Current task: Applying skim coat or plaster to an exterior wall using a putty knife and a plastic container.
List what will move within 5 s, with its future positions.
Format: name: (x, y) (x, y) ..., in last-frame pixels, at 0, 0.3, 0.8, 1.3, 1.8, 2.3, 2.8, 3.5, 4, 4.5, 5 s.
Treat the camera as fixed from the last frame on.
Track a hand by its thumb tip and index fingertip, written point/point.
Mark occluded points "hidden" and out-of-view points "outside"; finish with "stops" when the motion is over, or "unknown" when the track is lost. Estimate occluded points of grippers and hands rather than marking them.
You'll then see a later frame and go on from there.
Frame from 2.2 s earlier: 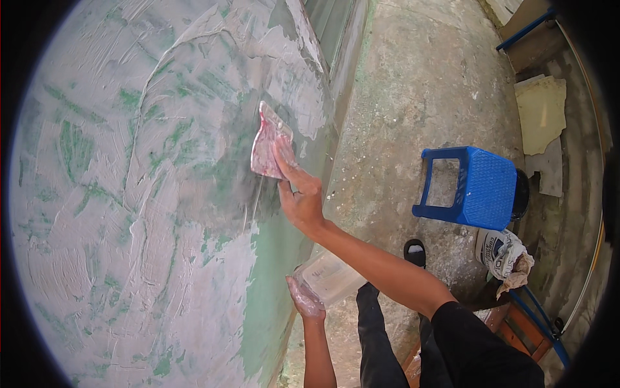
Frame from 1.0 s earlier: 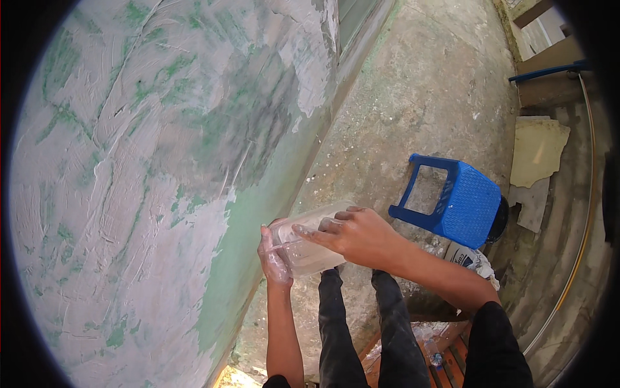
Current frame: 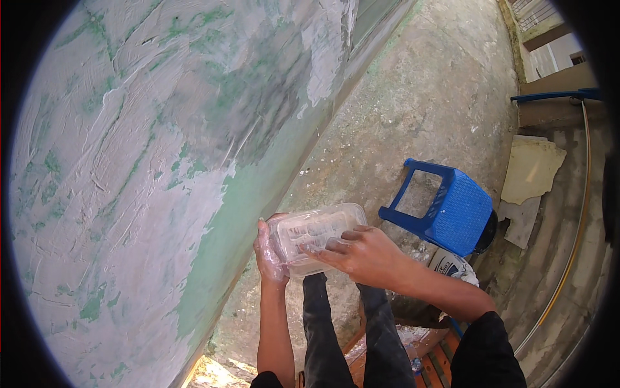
pink-stained plastic putty scraper: (304, 260) (300, 254) (354, 149) (313, 92) (317, 90) (316, 103) (284, 157) (269, 152) (278, 253) (289, 307) (263, 308)
clear plastic plaster container: (318, 238) (314, 239) (296, 224) (278, 224) (275, 253) (280, 264) (283, 279) (281, 287) (280, 276) (301, 296) (283, 304)
left hand: (257, 222)/(282, 217) (255, 225)/(280, 219) (234, 221)/(259, 207) (229, 226)/(249, 211) (234, 254)/(250, 240) (237, 259)/(255, 250) (239, 264)/(256, 260) (249, 264)/(265, 265) (250, 256)/(265, 247) (258, 273)/(280, 269) (239, 283)/(260, 276)
right hand: (344, 260)/(307, 246) (343, 258)/(305, 243) (366, 171)/(368, 142) (314, 130)/(323, 107) (312, 129)/(322, 104) (312, 137)/(320, 114) (297, 173)/(292, 151) (276, 184)/(279, 158) (300, 272)/(290, 249) (322, 309)/(297, 301) (296, 313)/(272, 305)

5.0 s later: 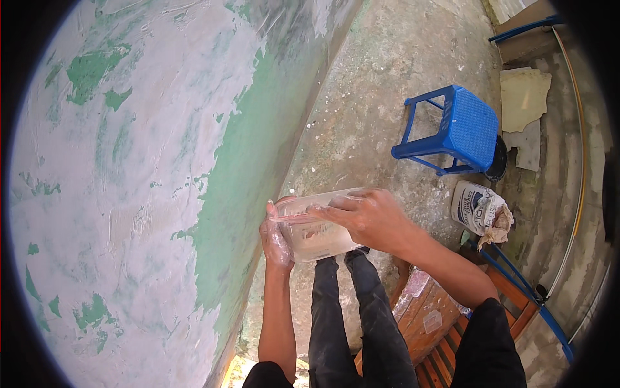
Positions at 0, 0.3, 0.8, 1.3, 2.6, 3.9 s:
pink-stained plastic putty scraper: (302, 218) (293, 236) (295, 238) (300, 235) (263, 76) (226, 108)
clear plastic plaster container: (323, 225) (312, 228) (314, 229) (317, 228) (279, 212) (296, 231)
left hand: (267, 204)/(290, 200) (254, 211)/(280, 206) (254, 210)/(281, 207) (259, 209)/(285, 205) (237, 213)/(255, 199) (258, 231)/(266, 224)
right hand: (344, 218)/(314, 208) (334, 230)/(302, 221) (340, 241)/(303, 228) (339, 240)/(311, 226) (285, 112)/(285, 86) (243, 142)/(237, 106)

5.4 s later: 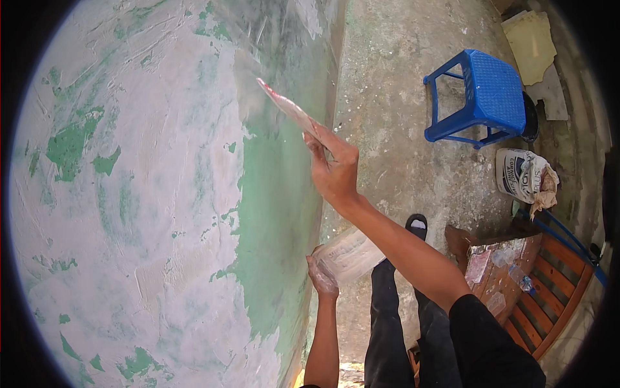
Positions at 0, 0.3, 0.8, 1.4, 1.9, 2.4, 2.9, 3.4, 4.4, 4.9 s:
pink-stained plastic putty scraper: (289, 109) (267, 166) (327, 234) (336, 251) (342, 247) (351, 259) (352, 239) (306, 138) (259, 177) (254, 172)
clear plastic plaster container: (350, 255) (349, 253) (342, 251) (349, 248) (353, 244) (364, 243) (358, 242) (334, 243) (334, 267) (350, 271)
left hand: (306, 257)/(321, 245) (306, 258)/(322, 247) (290, 242)/(310, 232) (299, 241)/(320, 233) (300, 241)/(321, 231) (309, 239)/(331, 229) (305, 240)/(326, 229) (283, 256)/(301, 239) (288, 270)/(305, 259) (303, 276)/(314, 263)
right hand: (306, 154)/(295, 120) (287, 192)/(273, 163) (364, 228)/(334, 216) (373, 238)/(341, 236) (383, 244)/(350, 236) (389, 248)/(358, 244) (393, 233)/(366, 221) (321, 153)/(321, 131) (282, 207)/(269, 181) (272, 207)/(258, 178)

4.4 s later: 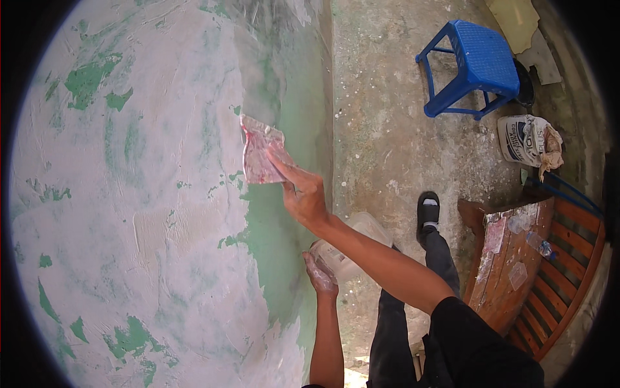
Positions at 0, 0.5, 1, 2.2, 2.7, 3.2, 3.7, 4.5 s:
pink-stained plastic putty scraper: (262, 151) (256, 145) (278, 132) (240, 125) (277, 145) (293, 182) (290, 230) (286, 176)
clear plastic plaster container: (349, 247) (365, 249) (360, 258) (360, 264) (357, 264) (362, 263) (364, 262) (358, 259)
left hand: (302, 255)/(318, 244) (317, 259)/(328, 246) (317, 264)/(332, 250) (317, 266)/(333, 253) (314, 268)/(332, 255) (319, 267)/(329, 255) (320, 269)/(329, 255) (314, 265)/(327, 252)
right hand: (287, 181)/(271, 152) (277, 182)/(260, 149) (299, 162)/(291, 132) (274, 165)/(254, 128) (304, 189)/(288, 158) (315, 212)/(303, 188) (314, 239)/(297, 221) (298, 200)/(297, 179)

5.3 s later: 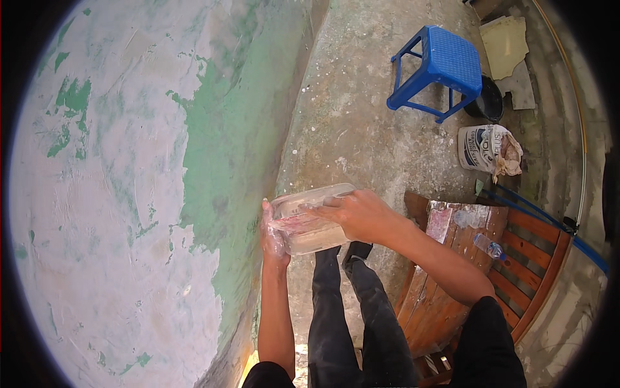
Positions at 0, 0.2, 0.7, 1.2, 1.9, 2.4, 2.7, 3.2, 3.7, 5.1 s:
pink-stained plastic putty scraper: (298, 223) (304, 242) (289, 240) (285, 271) (269, 257) (264, 137) (244, 73) (224, 96) (221, 114) (249, 41)
clear plastic plaster container: (314, 219) (320, 227) (308, 243) (302, 250) (285, 242) (267, 217) (264, 216) (270, 224) (283, 221) (298, 218)
left hand: (263, 203)/(284, 199) (266, 213)/(289, 208) (251, 229)/(277, 222) (247, 235)/(271, 228) (233, 233)/(256, 225) (208, 215)/(233, 202) (214, 217)/(235, 206) (228, 220)/(248, 213) (237, 218)/(252, 211) (253, 213)/(270, 208)
right hand: (339, 220)/(307, 207) (348, 240)/(312, 227) (336, 242)/(298, 228) (330, 266)/(290, 255) (315, 256)/(280, 239) (281, 156)/(281, 128) (254, 102)/(260, 85) (237, 128)/(235, 115) (235, 135)/(234, 125) (259, 65)/(256, 44)

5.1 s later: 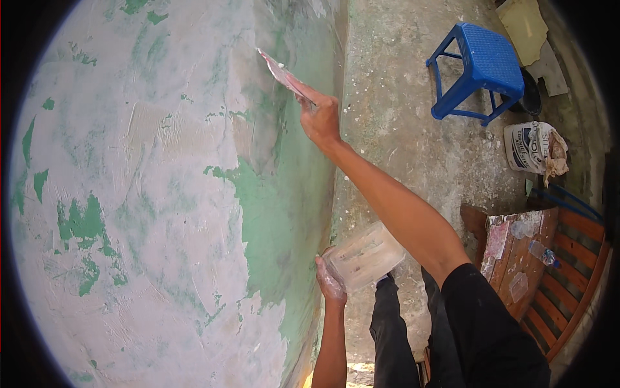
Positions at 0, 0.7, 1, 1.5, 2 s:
pink-stained plastic putty scraper: (284, 77) (279, 89) (284, 174) (271, 115) (282, 126)
clear plastic plaster container: (362, 258) (380, 250) (384, 244) (382, 250) (387, 250)
left hand: (315, 259)/(332, 249) (336, 251)/(353, 240) (339, 252)/(354, 241) (339, 255)/(355, 242) (344, 258)/(360, 244)
right hand: (301, 103)/(294, 79) (297, 116)/(290, 88) (308, 177)/(292, 153) (293, 146)/(279, 115) (309, 158)/(294, 133)

